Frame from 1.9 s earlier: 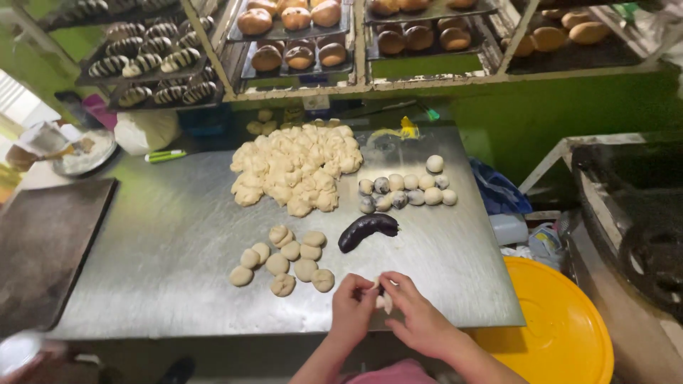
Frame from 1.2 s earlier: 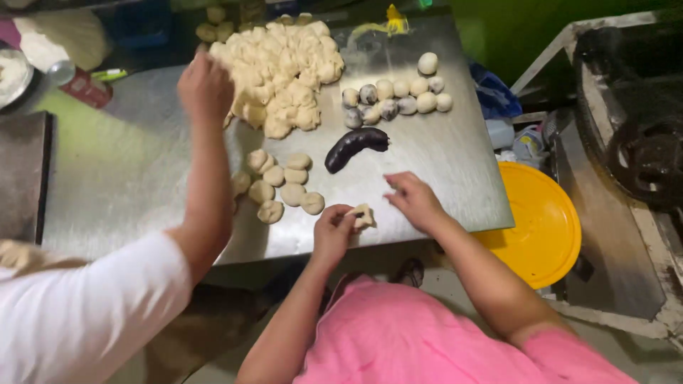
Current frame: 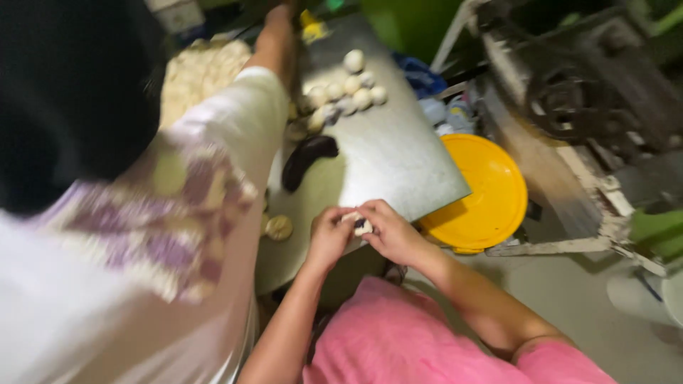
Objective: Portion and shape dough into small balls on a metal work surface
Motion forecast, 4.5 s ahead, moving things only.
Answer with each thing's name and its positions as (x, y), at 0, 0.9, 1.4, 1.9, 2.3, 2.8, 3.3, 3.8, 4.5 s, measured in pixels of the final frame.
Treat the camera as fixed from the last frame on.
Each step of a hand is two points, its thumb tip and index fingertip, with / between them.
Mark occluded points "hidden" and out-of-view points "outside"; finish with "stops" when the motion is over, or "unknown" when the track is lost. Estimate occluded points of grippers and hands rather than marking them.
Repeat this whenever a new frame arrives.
pale dough piece: (360, 224) (368, 208) (237, 227) (220, 222) stops
pale dough piece: hidden hidden hidden hidden (20, 88) (356, 202) (349, 189) (366, 205) (369, 196)
purple filling piece: hidden hidden hidden (388, 167) (413, 165) (381, 187) (355, 201) hidden hidden
left hand: (349, 221)/(350, 208) (379, 209)/(371, 204) (248, 222)/(241, 216) (126, 103)/(114, 99) (16, 79)/(9, 79) (360, 203)/(358, 206) (347, 200)/(352, 190) (362, 208)/(364, 208) (372, 201)/(363, 192)
right hand: (362, 235)/(356, 211) (357, 169)/(352, 164) (342, 137)/(346, 134) (387, 168)/(381, 162) (412, 162)/(404, 163) (382, 192)/(365, 176) (363, 200)/(350, 185) (366, 205)/(369, 206) (374, 188)/(371, 188)

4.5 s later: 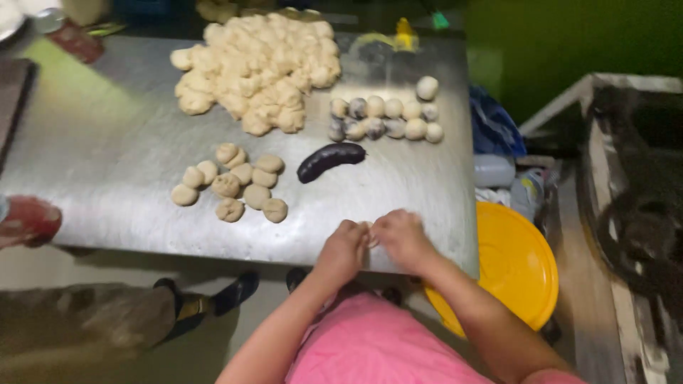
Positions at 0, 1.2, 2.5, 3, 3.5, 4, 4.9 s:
pale dough piece: (369, 233) (252, 175) stops
pale dough piece: hidden (143, 7) (364, 224) (366, 214) (369, 185) (326, 201) (296, 213)
small dough scrap: hidden hidden hidden hidden hidden (352, 231) (310, 135)
purple filling piece: hidden (456, 229) (357, 231) (359, 208) (358, 189) hidden hidden
left hand: (369, 238)/(367, 224) (137, 1)/outside (349, 227)/(368, 220) (361, 216)/(363, 194) (355, 192)/(345, 164) (325, 194)/(322, 185) (292, 208)/(295, 202)
right hand: (376, 228)/(375, 226) (447, 228)/(452, 217) (361, 234)/(365, 222) (371, 242)/(379, 202) (390, 222)/(378, 191) (342, 256)/(336, 245) (317, 232)/(312, 201)

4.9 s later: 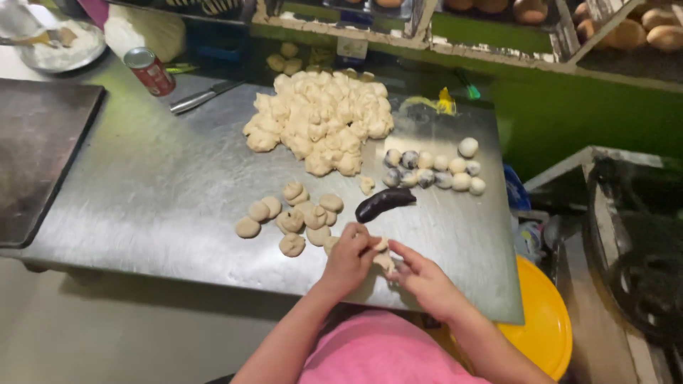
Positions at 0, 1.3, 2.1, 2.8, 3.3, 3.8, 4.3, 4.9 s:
pale dough piece: (383, 257) (405, 274) (406, 273) (246, 191) stops
pale dough piece: hidden hidden hidden hidden hidden (375, 220) (403, 261) (394, 285)
purple filling piece: hidden hidden hidden hidden hidden (452, 236) (425, 261) hidden
left hand: (378, 252)/(381, 247) (394, 274)/(389, 271) (413, 273)/(408, 270) (264, 135)/(256, 146) (279, 67)/(274, 48) (371, 222)/(378, 199) (407, 259)/(401, 260) (390, 281)/(386, 279)
right hand: (398, 277)/(390, 246) (417, 277)/(418, 265) (408, 209)/(406, 188) (405, 221)/(412, 207) unknown

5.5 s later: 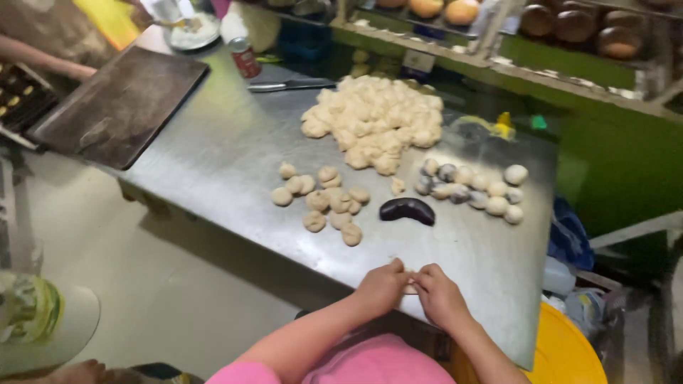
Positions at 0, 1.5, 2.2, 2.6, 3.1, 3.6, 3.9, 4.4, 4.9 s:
pale dough piece: (411, 284) hidden (299, 147) stops
pale dough piece: hidden hidden (397, 241) (399, 267) (408, 265) (412, 267) (407, 261) (412, 269) (353, 218)
purple filling piece: hidden (469, 276) (449, 238) (406, 259) (411, 264) hidden hidden hidden hidden
left hand: (412, 288)/(412, 282) (359, 67)/(354, 71) (398, 236)/(391, 232) (400, 266)/(409, 255) (401, 258)/(412, 244) (403, 265)/(403, 261) (404, 257)/(402, 261) (415, 274)/(409, 269) (356, 218)/(358, 201)
right hand: (415, 286)/(410, 277) (466, 273)/(475, 274) (445, 238)/(448, 229) (404, 263)/(404, 255) (411, 277)/(416, 246) (417, 274)/(419, 265) (403, 261)/(406, 263) (433, 229)/(435, 213) (446, 206)/(449, 209)

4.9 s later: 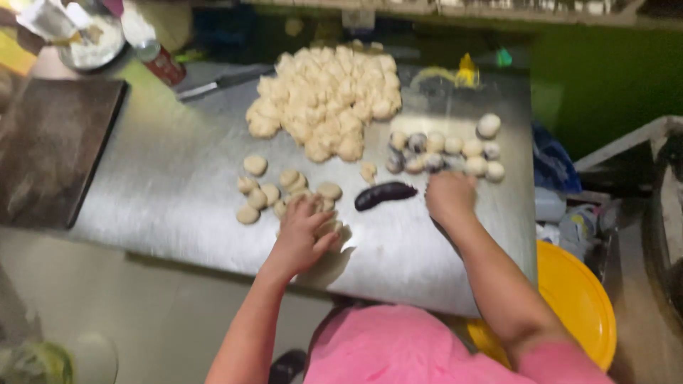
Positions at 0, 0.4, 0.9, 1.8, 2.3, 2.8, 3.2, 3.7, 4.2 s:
pale dough piece: hidden hidden (301, 30) (382, 280) (400, 264) (400, 261) (356, 243) (293, 217) hidden
purple filling piece: hidden (463, 227) (468, 281) (384, 283) hidden hidden hidden hidden hidden
left hand: (335, 236)/(333, 215) (293, 51)/(280, 35) (298, 31)/(295, 33) (377, 272)/(379, 269) (392, 268)/(395, 265) (393, 264)/(400, 250) (407, 268)/(412, 269) (297, 217)/(300, 215) (288, 94)/(288, 81)
right hand: (429, 189)/(433, 190) (468, 226)/(462, 216) (462, 273)/(468, 264) (390, 300)/(384, 268) (398, 266)/(396, 261) (398, 273)/(401, 257) (413, 217)/(417, 190) (399, 185)/(397, 181) (454, 240)/(443, 238)

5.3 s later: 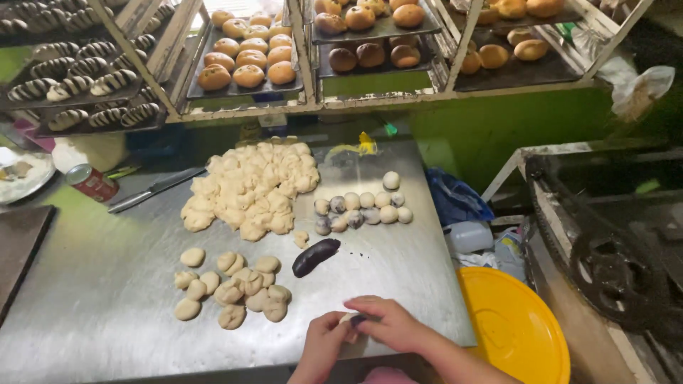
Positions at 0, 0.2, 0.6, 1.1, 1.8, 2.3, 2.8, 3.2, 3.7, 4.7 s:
pale dough piece: (349, 320) (357, 317) (351, 313) (372, 316) (362, 300) (365, 302) (273, 289) (278, 292) stops
pale dough piece: hidden hidden hidden hidden hidden hidden hidden hidden (211, 134) (331, 322)
purple filling piece: hidden hidden hidden hidden hidden hidden hidden (360, 241) (432, 296) (338, 323)
left hand: (352, 324)/(356, 331) (355, 344)/(363, 313) (326, 315)/(322, 316) (357, 322)/(357, 316) (364, 310)/(367, 305) (364, 304)/(355, 305) (260, 292)/(260, 276) (214, 191)/(206, 174) (215, 135)/(216, 135) (327, 343)/(346, 315)
right hand: (359, 326)/(345, 305) (351, 333)/(343, 320) (354, 347)/(344, 299) (364, 337)/(362, 312) (370, 311)/(370, 309) (378, 302)/(368, 294) (324, 256)/(318, 238) (355, 243)/(361, 239) (426, 297)/(435, 283) (336, 330)/(330, 318)

